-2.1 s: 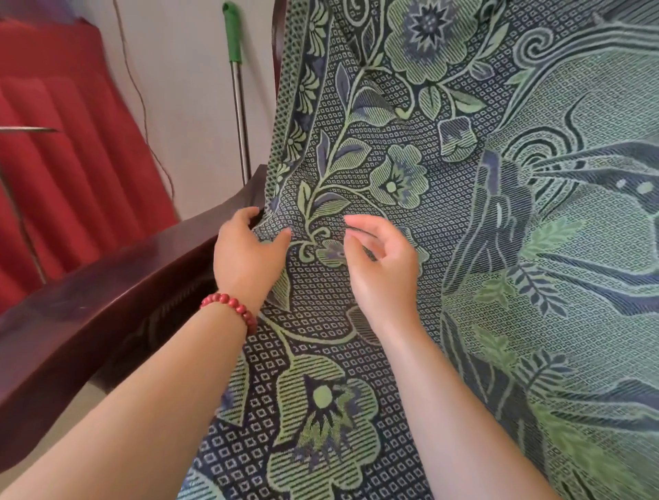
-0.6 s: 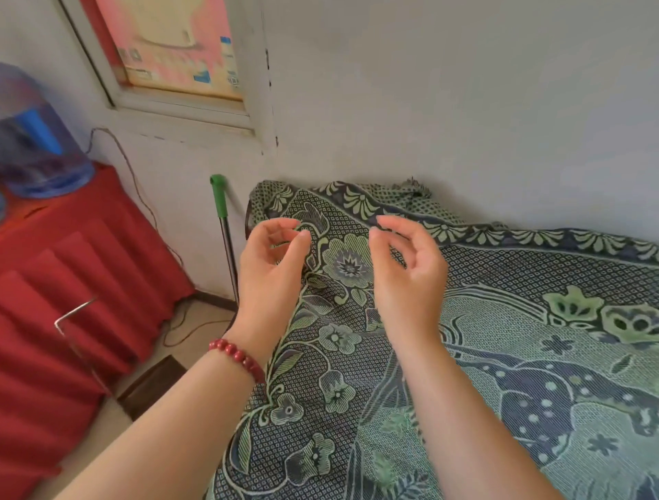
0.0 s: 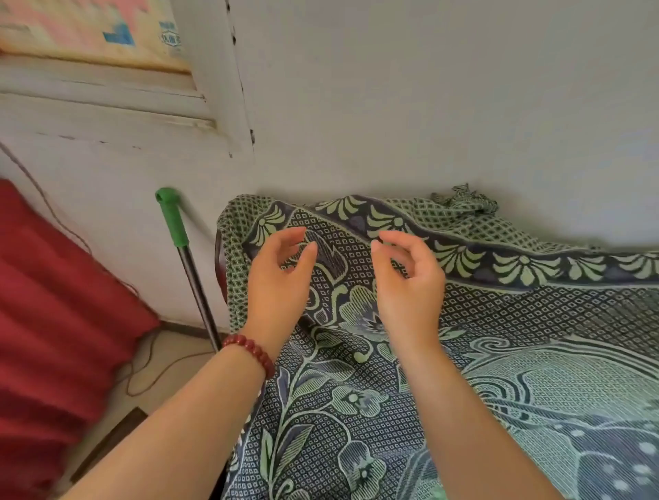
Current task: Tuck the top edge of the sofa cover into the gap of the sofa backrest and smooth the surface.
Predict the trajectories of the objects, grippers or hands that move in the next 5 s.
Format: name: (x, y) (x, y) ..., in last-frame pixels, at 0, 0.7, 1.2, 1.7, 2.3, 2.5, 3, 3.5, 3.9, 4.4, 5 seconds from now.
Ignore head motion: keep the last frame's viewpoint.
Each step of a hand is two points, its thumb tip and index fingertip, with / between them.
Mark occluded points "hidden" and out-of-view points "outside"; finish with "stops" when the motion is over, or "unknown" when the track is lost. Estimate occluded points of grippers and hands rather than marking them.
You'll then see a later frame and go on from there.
green and navy patterned sofa cover: (484, 371) (429, 335) (409, 326) (398, 308) (464, 323) (492, 327) (435, 318) (441, 320) (508, 340) (610, 371) (625, 358)
left hand: (313, 242)/(307, 227) (300, 240)/(295, 239) (275, 239)/(255, 222) (242, 206)/(242, 204) (337, 224)/(331, 202) (377, 228)/(374, 203) (373, 190)/(372, 190) (386, 187)/(388, 184) (484, 224)/(485, 212) (550, 255)/(539, 235) (549, 220)/(541, 204)
right hand: (375, 244)/(378, 234) (337, 251)/(341, 254) (331, 240)/(332, 244) (305, 189)/(306, 192) (395, 223)/(402, 208) (423, 231)/(435, 217) (448, 182)/(443, 182) (445, 197)/(442, 194) (530, 233)/(530, 225) (601, 267)/(604, 249) (607, 233)/(600, 230)

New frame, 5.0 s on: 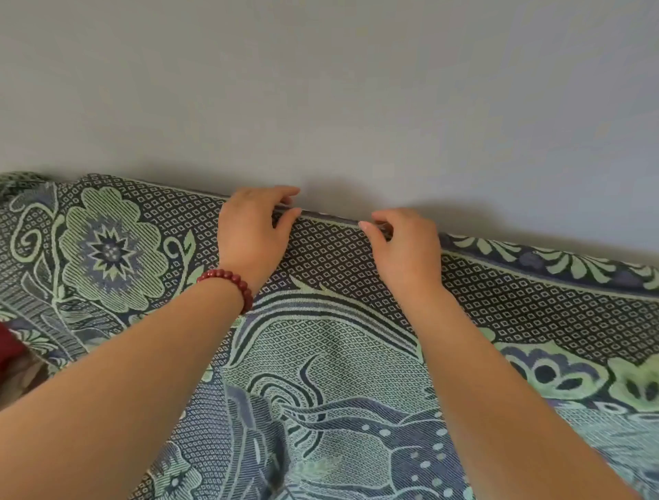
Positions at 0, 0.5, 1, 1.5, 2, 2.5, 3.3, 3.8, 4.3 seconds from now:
green and navy patterned sofa cover: (340, 356) (429, 378) (567, 400) (590, 390) (610, 422) outside outside outside outside
left hand: (296, 203)/(295, 186) (442, 257)/(442, 236) (556, 249)/(540, 244) (543, 222)/(495, 262) (606, 310)/(580, 252) outside outside outside outside
right hand: (364, 218)/(372, 215) (491, 247)/(486, 233) (607, 272)/(597, 254) (633, 240)/(597, 267) (623, 312)/(630, 271) outside outside outside outside

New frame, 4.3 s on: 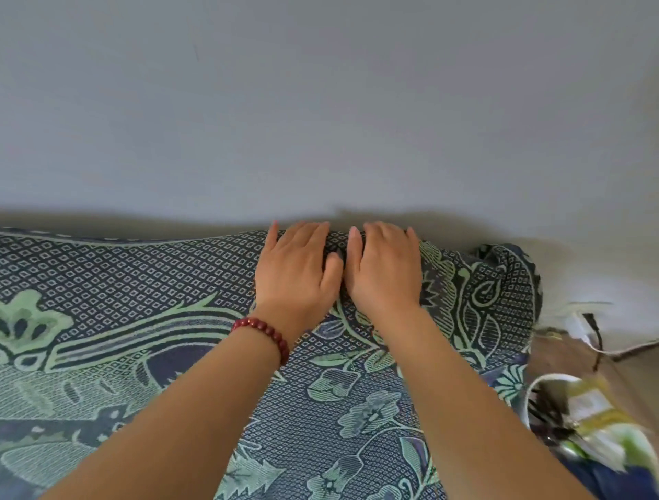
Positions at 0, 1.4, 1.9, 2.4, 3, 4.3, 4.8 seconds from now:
green and navy patterned sofa cover: (299, 371) (384, 378) (380, 368) (380, 355) (390, 371) (309, 422) (324, 441)
left hand: (335, 250)/(325, 220) (440, 266)/(418, 223) (438, 249)/(425, 228) (436, 218)/(425, 223) (450, 234)/(435, 231) (332, 473)/(329, 437) (339, 473)/(332, 445)
right hand: (359, 227)/(367, 241) (443, 254)/(444, 240) (505, 281)/(519, 247) (545, 248)/(529, 252) (476, 250)/(460, 257) (350, 457)/(363, 430) (355, 451)/(367, 434)

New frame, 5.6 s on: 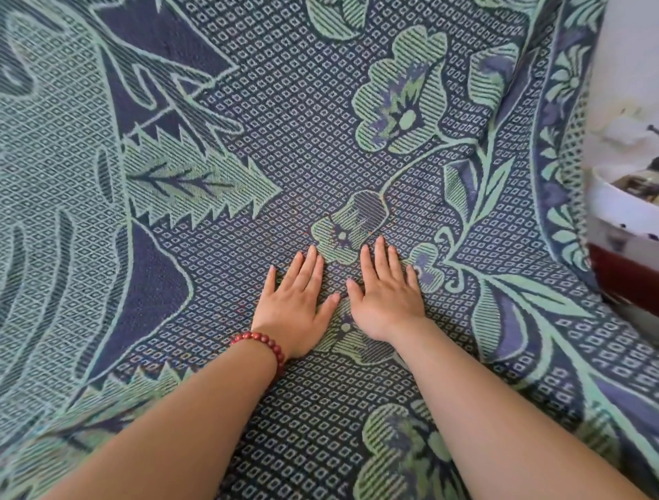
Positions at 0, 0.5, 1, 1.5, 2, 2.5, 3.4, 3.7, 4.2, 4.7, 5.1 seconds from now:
green and navy patterned sofa cover: (309, 232) (312, 246) (275, 255) (215, 242) (159, 270) (126, 259) outside (1, 303) outside outside outside
left hand: (337, 290)/(320, 251) (328, 302)/(317, 271) (284, 314)/(272, 275) (226, 299)/(218, 262) (129, 327)/(133, 286) (110, 304)/(116, 269) outside outside outside outside outside
right hand: (351, 276)/(367, 242) (335, 289)/(351, 263) (298, 299)/(315, 270) (232, 294)/(239, 261) (142, 323)/(173, 288) (122, 300)/(150, 267) outside/(32, 294) outside/(40, 275) outside/(7, 280) outside outside

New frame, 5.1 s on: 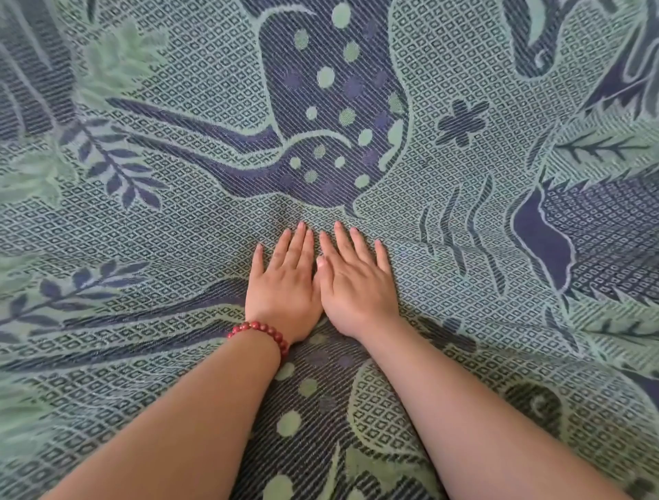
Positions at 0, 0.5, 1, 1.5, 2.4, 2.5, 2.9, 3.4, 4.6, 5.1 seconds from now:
green and navy patterned sofa cover: (329, 222) (316, 226) (290, 233) (169, 205) (94, 211) (74, 207) (88, 201) (40, 217) (25, 198) (6, 232)
left hand: (322, 262)/(309, 223) (320, 261)/(287, 211) (286, 253)/(255, 212) (150, 255)/(141, 208) (58, 249)/(56, 205) (56, 252)/(57, 207) (78, 247)/(82, 208) (7, 261)/(14, 217) outside outside
right hand: (322, 255)/(325, 224) (317, 248)/(330, 214) (318, 244)/(332, 215) (152, 235)/(181, 211) (108, 244)/(133, 212) (65, 242)/(93, 209) (78, 234)/(103, 204) (69, 249)/(97, 214) (53, 233)/(85, 196) (13, 268)/(68, 238)

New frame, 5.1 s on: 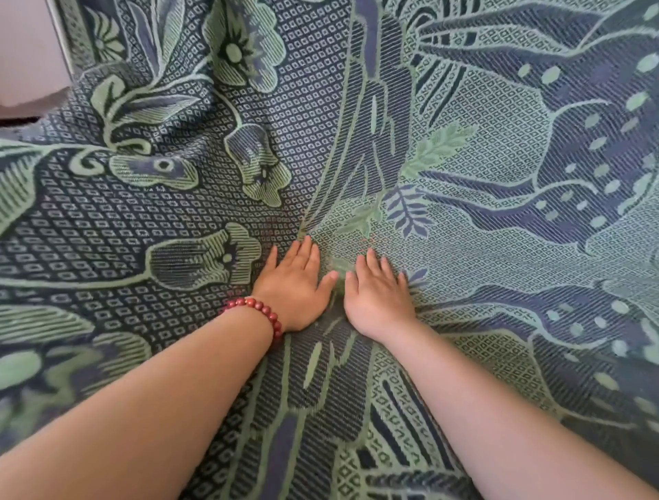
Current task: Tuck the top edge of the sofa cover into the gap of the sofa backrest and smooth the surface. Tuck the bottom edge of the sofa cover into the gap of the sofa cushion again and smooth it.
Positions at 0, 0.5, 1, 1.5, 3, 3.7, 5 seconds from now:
green and navy patterned sofa cover: (340, 242) (341, 256) (369, 276) (355, 283) (505, 361) outside outside
left hand: (334, 269)/(315, 237) (326, 302)/(309, 264) (328, 347)/(310, 296) (268, 391)/(232, 336) outside/(417, 411) outside/(544, 436) outside
right hand: (350, 269)/(361, 249) (336, 300)/(352, 275) (336, 350)/(355, 308) (321, 370)/(334, 319) (477, 486)/(469, 405) outside outside

